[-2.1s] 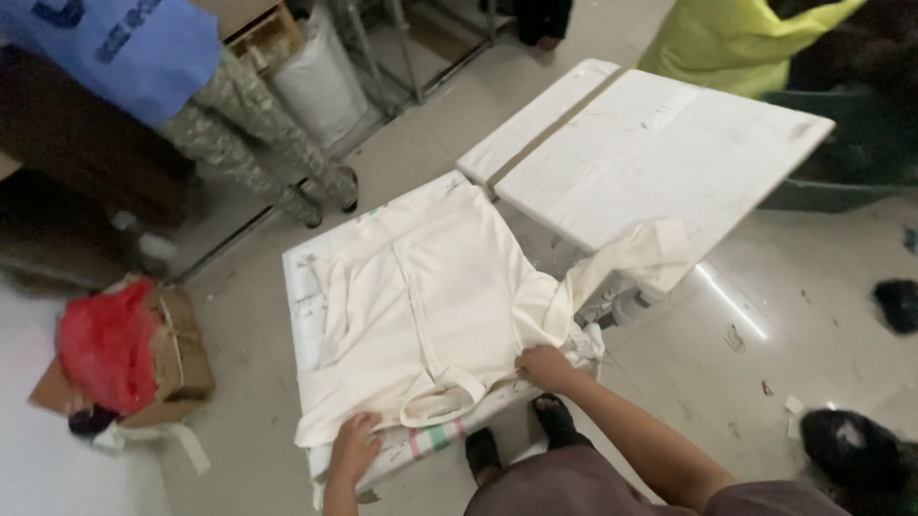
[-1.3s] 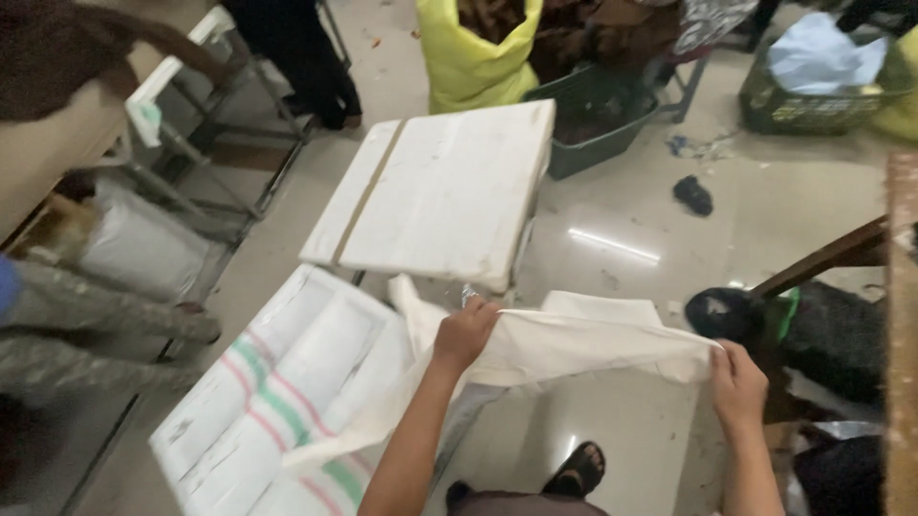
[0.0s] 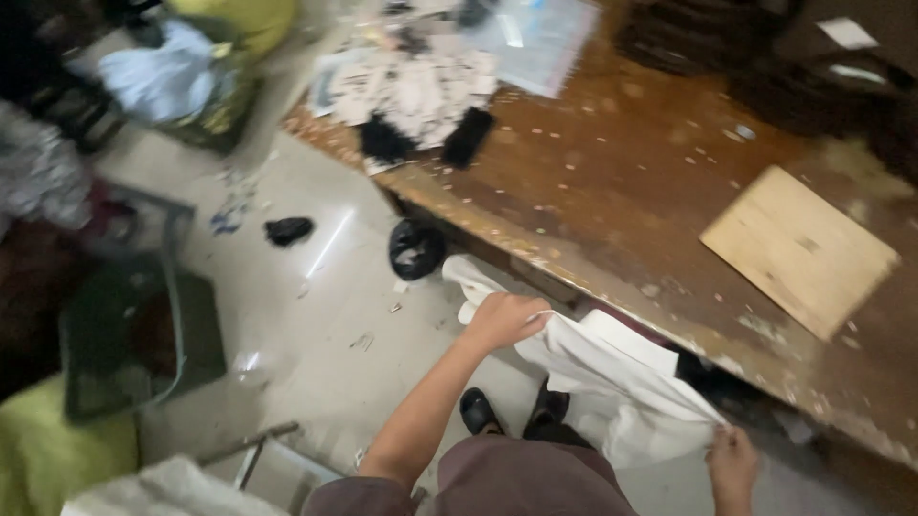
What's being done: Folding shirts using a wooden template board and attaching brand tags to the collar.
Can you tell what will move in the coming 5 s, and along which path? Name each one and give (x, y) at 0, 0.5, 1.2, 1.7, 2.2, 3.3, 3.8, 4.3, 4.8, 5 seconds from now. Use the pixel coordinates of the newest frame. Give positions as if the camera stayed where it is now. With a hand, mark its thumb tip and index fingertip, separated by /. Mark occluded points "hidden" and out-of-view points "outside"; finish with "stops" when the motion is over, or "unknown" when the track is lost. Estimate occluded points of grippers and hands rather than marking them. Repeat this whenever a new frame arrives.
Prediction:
cream long-sleeved shirt: (624, 380) (775, 292) (654, 251) (662, 245) (650, 248) (674, 232) (683, 236) stops
wooden template board: (798, 251) (798, 251) (798, 251) (798, 251) (798, 251) (798, 251) (904, 249) (737, 217) (594, 189) (567, 162)
left hand: (547, 314)/(542, 312) (595, 246)/(592, 247) (610, 187)/(614, 173) (619, 170)/(621, 154) (612, 169)/(612, 147) (620, 163)/(615, 140) (723, 257)/(739, 233) (574, 163)/(571, 143) (515, 137)/(514, 136) (498, 173)/(494, 163)
right hand: (725, 428)/(722, 434) outside/(910, 141) (761, 238)/(791, 227) (777, 164)/(793, 166) (695, 177)/(714, 159) (865, 265)/(882, 273) (885, 278)/(879, 293) unknown

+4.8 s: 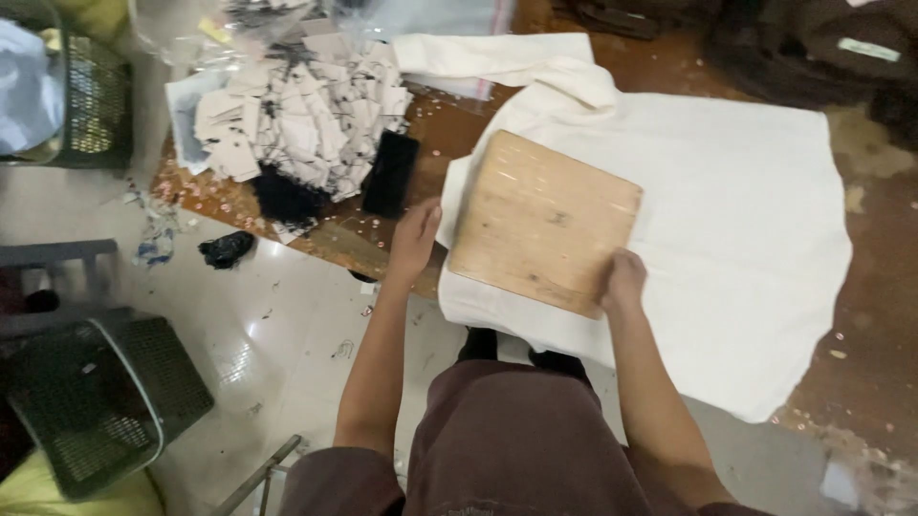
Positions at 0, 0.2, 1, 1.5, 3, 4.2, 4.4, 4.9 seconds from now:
cream long-sleeved shirt: (660, 244) (660, 244) (660, 244) (653, 255) (661, 227) (671, 219) (669, 213) (657, 219)
wooden template board: (548, 222) (514, 217) (461, 184) stops
left hand: (439, 206)/(440, 196) (431, 239)/(424, 218) (410, 279)/(402, 270) (482, 331)/(475, 319) (480, 295)/(475, 277) (519, 240)/(518, 226) (512, 181)/(505, 174) (577, 84)/(564, 56)
right hand: (618, 255)/(619, 249) (572, 241)/(587, 233) (650, 330)/(656, 328) (691, 391)/(669, 363) (750, 351)/(793, 368) (764, 262)/(747, 242) (792, 280)/(804, 245) (794, 118)/(801, 92)

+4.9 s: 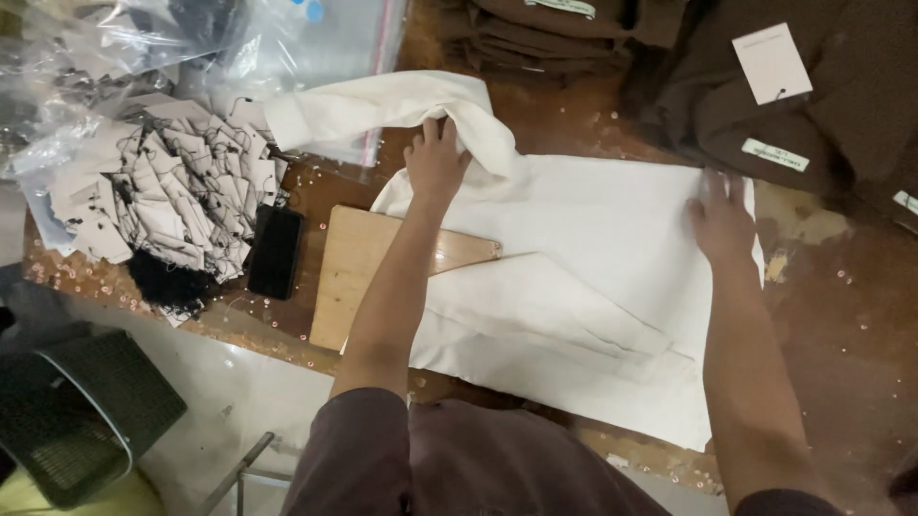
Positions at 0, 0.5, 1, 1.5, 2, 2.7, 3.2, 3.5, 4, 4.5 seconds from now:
cream long-sleeved shirt: (574, 280) (551, 330) (552, 328) (558, 328) (541, 346) (544, 343) (531, 374) (564, 346) (542, 351) (549, 316)
left hand: (465, 158)/(446, 128) (412, 306)/(402, 290) (404, 328)/(401, 312) (398, 325)/(397, 312) (399, 315)/(396, 302) (390, 322)/(387, 313) (412, 382)/(427, 357) (385, 357)/(390, 336) (390, 357)/(376, 335) (517, 383)/(511, 352)
right hand: (697, 209)/(709, 176) (674, 386)/(673, 377) (665, 349)/(690, 347) (688, 327)/(690, 320) (355, 273)/(357, 261) (435, 297)/(457, 269) (426, 474)/(414, 453) (474, 284)/(494, 254) (462, 351)/(474, 328) (628, 349)/(631, 319)

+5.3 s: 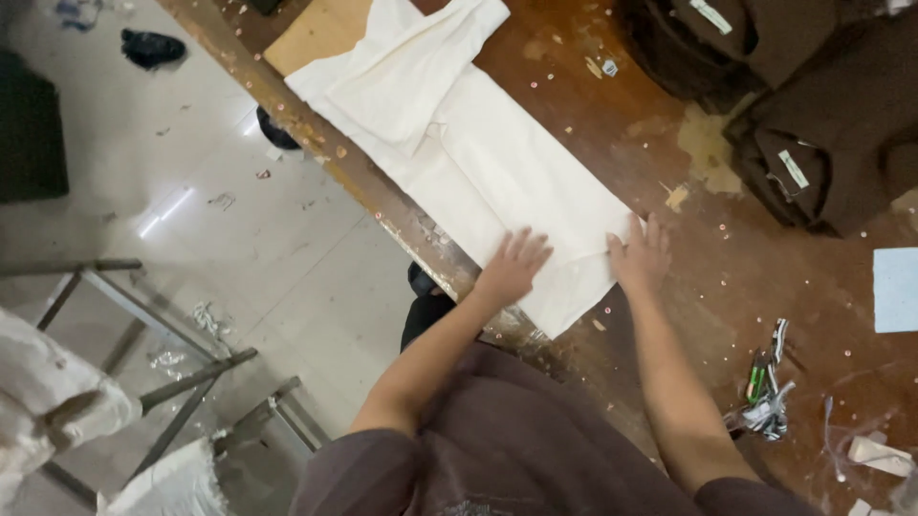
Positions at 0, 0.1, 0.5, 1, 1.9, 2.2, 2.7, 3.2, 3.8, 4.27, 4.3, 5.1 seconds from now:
cream long-sleeved shirt: (480, 165) (481, 168) (488, 173) (484, 174) (448, 153) (442, 125) (368, 70) (368, 56) (359, 64) (358, 67) (359, 67) (378, 65)
wooden template board: (323, 32) (323, 32) (323, 32) (323, 32) (323, 32) (323, 32) (323, 32) (322, 10) (406, 144) (382, 157) (386, 160) (512, 190)
left hand: (529, 278)/(551, 253) (535, 261)/(552, 244) (535, 291)/(546, 271) (550, 319)/(560, 293) (503, 299)/(501, 262) (488, 260)/(489, 232) (294, 57)/(298, 62) (285, 64)/(288, 83) (309, 155)/(314, 138) (316, 139)/(309, 130) (319, 139)/(312, 131) (343, 137)/(338, 139)
right hand: (610, 235)/(631, 215) (602, 237)/(624, 214) (585, 237)/(601, 214) (611, 239)/(621, 234) (562, 238)/(552, 219) (545, 200)/(538, 193) outside/(353, 4) (396, 4)/(418, 2) (438, 53)/(432, 47) (427, 101)/(435, 91) (434, 115)/(443, 112) (538, 214)/(540, 214)

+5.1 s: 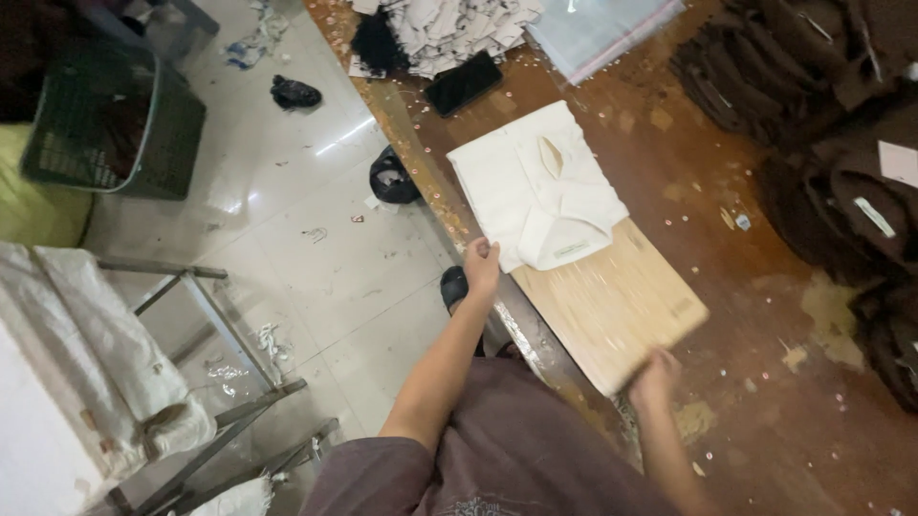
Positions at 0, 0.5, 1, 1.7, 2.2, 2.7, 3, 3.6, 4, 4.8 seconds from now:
cream long-sleeved shirt: (538, 186) (538, 182) (514, 138) (511, 134) (513, 147) (543, 243) stops
wooden template board: (614, 304) (700, 323) stops
paper brand tag with string: hidden hidden hidden (515, 30) (532, 108) (566, 224) (537, 279) (523, 273) (615, 323) (582, 321)
left hand: (495, 241)/(484, 239) (495, 236)/(487, 237) (454, 167)/(447, 174) (453, 157)/(443, 161) (461, 190)/(455, 195) (493, 292)/(483, 292) (523, 276)/(520, 267) (510, 266)/(509, 259) (554, 313)/(553, 305) (564, 312)/(562, 300)
right hand: (652, 344)/(653, 343) (606, 257)/(641, 237) (508, 129)/(512, 119) (521, 37)/(526, 57) (543, 119)/(545, 130) (578, 232)/(580, 252) (555, 272)/(559, 288) (614, 292)/(607, 293) (618, 299)/(624, 294) (572, 314)/(566, 318)

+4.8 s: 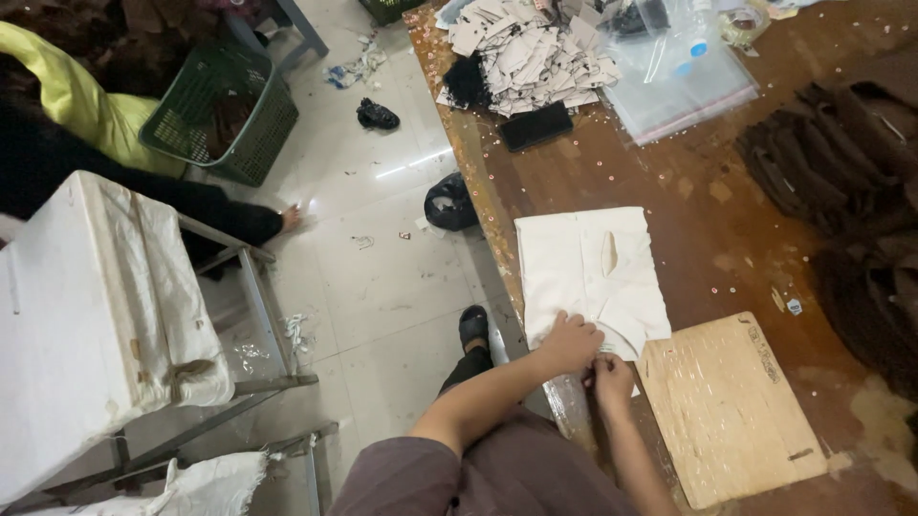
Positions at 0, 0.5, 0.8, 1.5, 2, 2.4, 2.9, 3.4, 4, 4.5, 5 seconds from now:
paper brand tag with string: (610, 370) (598, 370) (598, 370) (586, 378) (602, 381) (594, 381) (592, 378) (592, 379) (592, 375) (595, 372) (617, 310)
left hand: (593, 355)/(593, 344) (595, 349)/(600, 349) (599, 345)/(600, 344) (587, 298)/(588, 304) (590, 298)/(593, 293) (602, 346)/(617, 330) (598, 348)/(616, 328) (599, 347)/(617, 327) (607, 342)/(617, 322) (601, 343)/(607, 333) (561, 364)/(573, 350)
right hand: (599, 361)/(593, 363) (600, 356)/(601, 354) (596, 357)/(596, 354) (590, 384)/(582, 377) (604, 376)/(602, 362) (607, 359)/(607, 357) (602, 351)/(602, 345) (603, 349)/(604, 344) (603, 351)/(596, 343) (612, 355)/(617, 356) (610, 350)/(611, 347)

